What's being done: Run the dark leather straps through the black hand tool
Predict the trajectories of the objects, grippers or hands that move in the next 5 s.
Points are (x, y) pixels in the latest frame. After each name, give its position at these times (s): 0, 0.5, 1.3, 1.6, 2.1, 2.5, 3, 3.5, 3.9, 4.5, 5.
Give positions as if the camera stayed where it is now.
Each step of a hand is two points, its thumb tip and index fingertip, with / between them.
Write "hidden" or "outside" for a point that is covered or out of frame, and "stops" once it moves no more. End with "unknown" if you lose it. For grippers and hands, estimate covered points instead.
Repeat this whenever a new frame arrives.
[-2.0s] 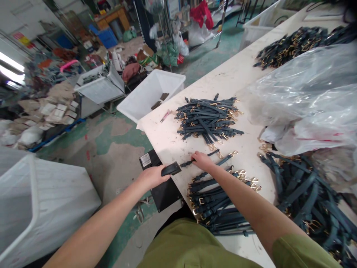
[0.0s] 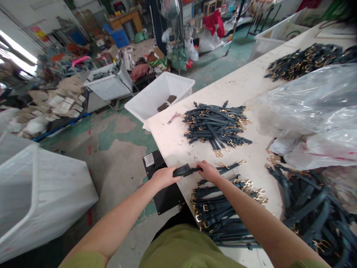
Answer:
black hand tool: (182, 171) (168, 177) (177, 177) (179, 178) (186, 176) (186, 171) (171, 164) (165, 167) (164, 175) (183, 168) (192, 167)
dark leather strap with gold clasp: (216, 167) (215, 174) (216, 174) (216, 174) (220, 172) (220, 171) (224, 178) stops
dark leather strap with gold clasp: hidden hidden hidden hidden hidden hidden hidden (209, 121) (203, 161) (209, 167) (213, 168)
left hand: (179, 178)/(177, 171) (166, 186)/(164, 178) (176, 186)/(175, 175) (178, 185)/(177, 174) (183, 183)/(181, 175) (182, 178)/(180, 173) (168, 173)/(168, 164) (163, 174)/(162, 166) (162, 185)/(162, 177) (183, 176)/(180, 170) (189, 173)/(185, 169)
right hand: (198, 170)/(198, 168) (192, 173)/(192, 169) (193, 174)/(191, 171) (193, 175)/(191, 171) (200, 173)/(197, 171) (202, 173)/(200, 172) (210, 130)/(209, 126) (206, 121)/(204, 118) (202, 165)/(198, 160) (199, 165)/(199, 165) (201, 165)/(200, 165)

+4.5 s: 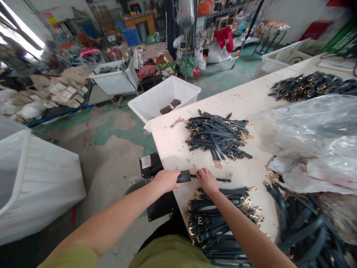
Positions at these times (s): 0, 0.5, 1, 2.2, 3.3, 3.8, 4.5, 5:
black hand tool: (184, 176) (194, 177) (177, 175) (182, 184) (193, 183) (172, 170) (163, 173) (173, 182)
dark leather strap with gold clasp: (210, 178) (215, 179) (210, 177) (215, 184) (226, 187) (217, 192) stops
dark leather strap with gold clasp: hidden hidden hidden hidden hidden hidden (204, 157) (212, 177)
left hand: (183, 184)/(180, 177) (190, 183)/(186, 177) (176, 181)/(175, 174) (178, 192)/(175, 185) (189, 189)/(186, 182) (169, 177)/(168, 170) (160, 182)/(160, 174) (171, 191)/(169, 181)
right hand: (199, 174)/(199, 174) (201, 175)/(200, 175) (198, 176)/(199, 175) (199, 184)/(197, 180) (203, 183)/(199, 179) (211, 165)/(208, 163) (203, 158)/(198, 152) (198, 174)/(198, 172)

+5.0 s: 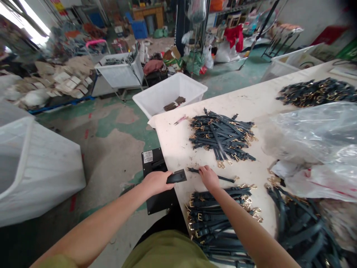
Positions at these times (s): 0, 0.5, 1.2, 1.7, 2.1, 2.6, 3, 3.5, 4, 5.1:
black hand tool: (176, 177) (193, 171) (183, 171) (189, 170) (174, 177) (192, 180) (191, 179) (188, 178) (177, 180) (178, 192)
dark leather strap with gold clasp: (214, 176) (220, 175) (216, 175) (217, 176) (211, 178) (220, 182) (221, 181) (220, 181) (215, 186) (218, 190)
left hand: (174, 186)/(172, 177) (192, 178)/(188, 172) (182, 177)/(180, 170) (186, 176)/(183, 169) (170, 185)/(170, 178) (190, 187)/(185, 181) (192, 187)/(188, 180) (187, 185)/(182, 179) (173, 188)/(172, 180) (177, 202)/(174, 192)
right hand: (200, 171)/(200, 170) (203, 170)/(201, 169) (203, 169)/(202, 170) (202, 170)/(201, 170) (199, 179)/(200, 175) (202, 180)/(200, 178) (205, 179)/(201, 174) (202, 179)/(200, 178) (198, 187)/(197, 184) (199, 189)/(196, 184)

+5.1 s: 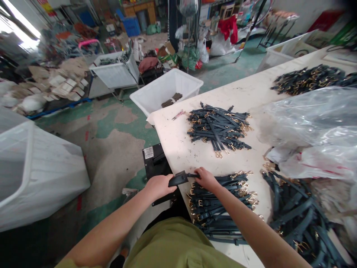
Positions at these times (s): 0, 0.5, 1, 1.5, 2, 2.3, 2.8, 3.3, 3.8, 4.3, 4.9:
black hand tool: (178, 179) (187, 173) (188, 168) (168, 168) (181, 156) (185, 151) (186, 149) (173, 147) (171, 165) (187, 158) (192, 158)
dark leather strap with gold clasp: hidden hidden hidden (204, 150) (208, 159) (208, 159) (207, 160) (205, 159) (208, 165) (214, 167) (214, 166)
left hand: (177, 187)/(175, 180) (183, 181)/(180, 175) (181, 176)/(177, 169) (168, 177)/(166, 170) (179, 165)/(177, 160) (187, 156)/(183, 153) (184, 153)/(180, 149) (173, 153)/(171, 149) (169, 172)/(168, 165) (183, 164)/(182, 158) (188, 163)/(185, 159)

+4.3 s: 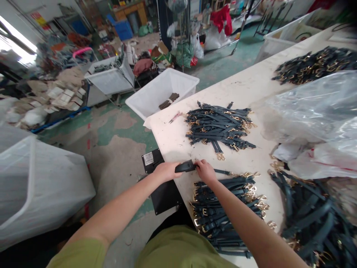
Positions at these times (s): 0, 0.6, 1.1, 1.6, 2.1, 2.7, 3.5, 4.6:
black hand tool: (185, 167) (190, 166) (179, 168) (174, 168) (170, 167) (174, 171) (186, 168) (162, 180)
dark leather strap with gold clasp: (216, 171) (216, 170) (216, 171) (217, 176) (219, 180) (219, 180) (219, 180) hidden
dark leather strap with gold clasp: hidden hidden hidden hidden (208, 135) (206, 166) (212, 165) (206, 175)
left hand: (181, 174)/(180, 167) (187, 173)/(183, 168) (174, 176)/(174, 168) (172, 177)/(172, 170) (167, 175)/(166, 167) (173, 179)/(171, 173) (183, 173)/(180, 167) (159, 190)/(159, 180)
right hand: (198, 168)/(195, 165) (198, 168)/(196, 165) (198, 167)/(195, 165) (204, 178)/(201, 177) (204, 136)/(203, 134) (199, 168)/(196, 165) (197, 167)/(195, 166) (186, 174)/(184, 171)

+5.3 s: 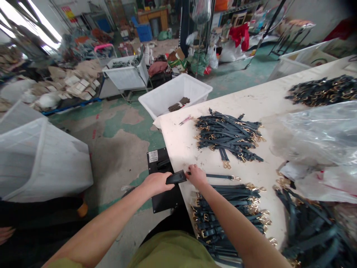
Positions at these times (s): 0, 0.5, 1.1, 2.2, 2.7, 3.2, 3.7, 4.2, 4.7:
black hand tool: (176, 178) (186, 175) (196, 173) (183, 176) (179, 172) (183, 166) (173, 173) (191, 163) (183, 170)
dark leather strap with gold clasp: (212, 176) (218, 176) (220, 176) (215, 176) (228, 189) hidden hidden hidden hidden
dark leather strap with gold clasp: hidden hidden hidden hidden hidden (226, 142) (211, 165) (216, 168) (214, 172)
left hand: (173, 186)/(171, 178) (185, 182)/(184, 173) (195, 180)/(190, 175) (184, 183)/(182, 175) (175, 180)/(175, 171) (180, 173)/(179, 164) (171, 182)/(170, 175) (192, 169)/(189, 164) (180, 175)/(179, 169)
right hand: (188, 173)/(191, 169) (203, 176)/(202, 174) (203, 175)/(203, 174) (203, 176)/(202, 174) (221, 190)/(220, 189) (225, 141)/(223, 141) (214, 170)/(211, 166) (206, 167)/(205, 165) (206, 171)/(205, 170)

